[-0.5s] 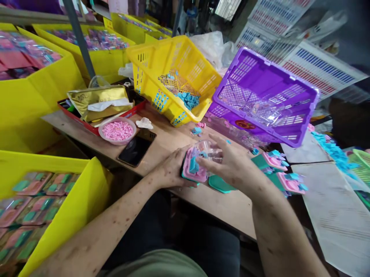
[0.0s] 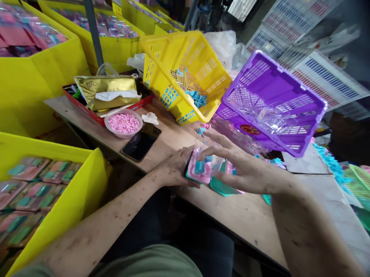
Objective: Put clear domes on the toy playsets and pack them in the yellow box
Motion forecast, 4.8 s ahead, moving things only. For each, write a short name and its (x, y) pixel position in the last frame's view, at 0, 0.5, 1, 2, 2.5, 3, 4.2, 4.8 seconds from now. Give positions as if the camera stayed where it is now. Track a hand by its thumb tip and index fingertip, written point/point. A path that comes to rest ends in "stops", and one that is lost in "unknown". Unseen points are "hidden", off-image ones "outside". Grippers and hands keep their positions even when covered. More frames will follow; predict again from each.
pink and teal toy playset: (199, 168) (200, 168) (202, 169) (202, 169) (200, 170) (181, 150) stops
clear plastic dome: (216, 162) (208, 161) (197, 161) (202, 161) (202, 163) (186, 143) stops
clear plastic dome: hidden hidden hidden hidden hidden hidden (271, 165) (269, 174)
left hand: (198, 190)/(201, 149) (200, 189)/(202, 151) (200, 189)/(200, 149) (200, 190)/(199, 153) (200, 191)/(202, 149) (210, 187)/(217, 158) (282, 171)/(269, 161) (235, 178)/(231, 152)
right hand: (208, 171)/(195, 157) (197, 167)/(192, 150) (202, 158)/(202, 140) (200, 158)/(195, 144) (200, 159)/(194, 143) (281, 142)/(267, 137) (288, 164)/(260, 158) (254, 168)/(260, 151)

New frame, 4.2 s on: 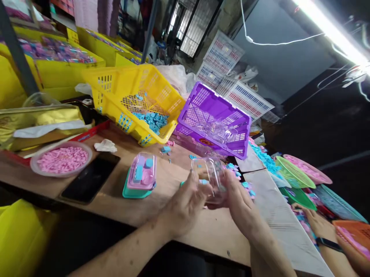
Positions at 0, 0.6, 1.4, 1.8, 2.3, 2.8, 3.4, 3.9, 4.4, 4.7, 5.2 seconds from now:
pink and teal toy playset: (194, 189) (195, 195) (199, 193) (199, 195) (192, 192) (167, 176) stops
pink and teal toy playset: (233, 172) (233, 172) (233, 172) (233, 172) (233, 172) (229, 176) (200, 213) (201, 213) (201, 214) (201, 210) (199, 210)
clear plastic dome: (209, 180) (214, 187) (197, 189) (197, 190) (194, 188) (170, 170) stops
clear plastic dome: hidden hidden hidden hidden hidden hidden hidden (190, 124) (205, 157) (223, 194) (222, 199)
left hand: (214, 185)/(213, 174) (195, 193)/(190, 168) (194, 212)/(194, 180) (194, 215)/(194, 183) (190, 206)/(190, 174) (190, 236)/(198, 233) (194, 235)/(197, 192) unknown
right hand: (222, 175)/(207, 171) (204, 182)/(208, 164) (197, 188)/(192, 171) (197, 188)/(192, 172) (196, 179)/(195, 165) (225, 161)/(231, 160) (219, 164)/(211, 153) (184, 120)/(186, 120) unknown

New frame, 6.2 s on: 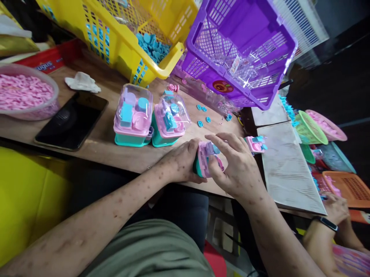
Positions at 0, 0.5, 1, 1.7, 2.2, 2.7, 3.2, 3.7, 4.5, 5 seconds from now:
pink and teal toy playset: (207, 160) (209, 158) (198, 123) stops
pink and teal toy playset: (255, 145) (255, 145) (254, 146) (211, 160) (215, 160) (214, 160) (213, 158) (215, 160) (218, 160) (218, 162)
clear plastic dome: (213, 157) (217, 156) (202, 116) stops
clear plastic dome: hidden hidden hidden (244, 55) (239, 38) (262, 157) (234, 163) (230, 162) (226, 156) (227, 157)
left hand: (202, 179)/(204, 145) (203, 179)/(199, 137) (194, 187)/(190, 191) (200, 161)/(211, 144) (201, 162)/(214, 146) (212, 180)/(220, 144) (213, 181)/(215, 143) (216, 185)/(215, 145) (216, 180)/(214, 140) (214, 178)/(212, 142)
right hand: (211, 156)/(204, 137) (212, 156)/(222, 128) (263, 110)/(260, 112) (247, 54)/(239, 52) (253, 18)/(247, 19) (257, 157)/(239, 128) (224, 171)/(228, 153) (234, 162)/(226, 147) (224, 154)/(218, 137) (221, 156)/(214, 138)

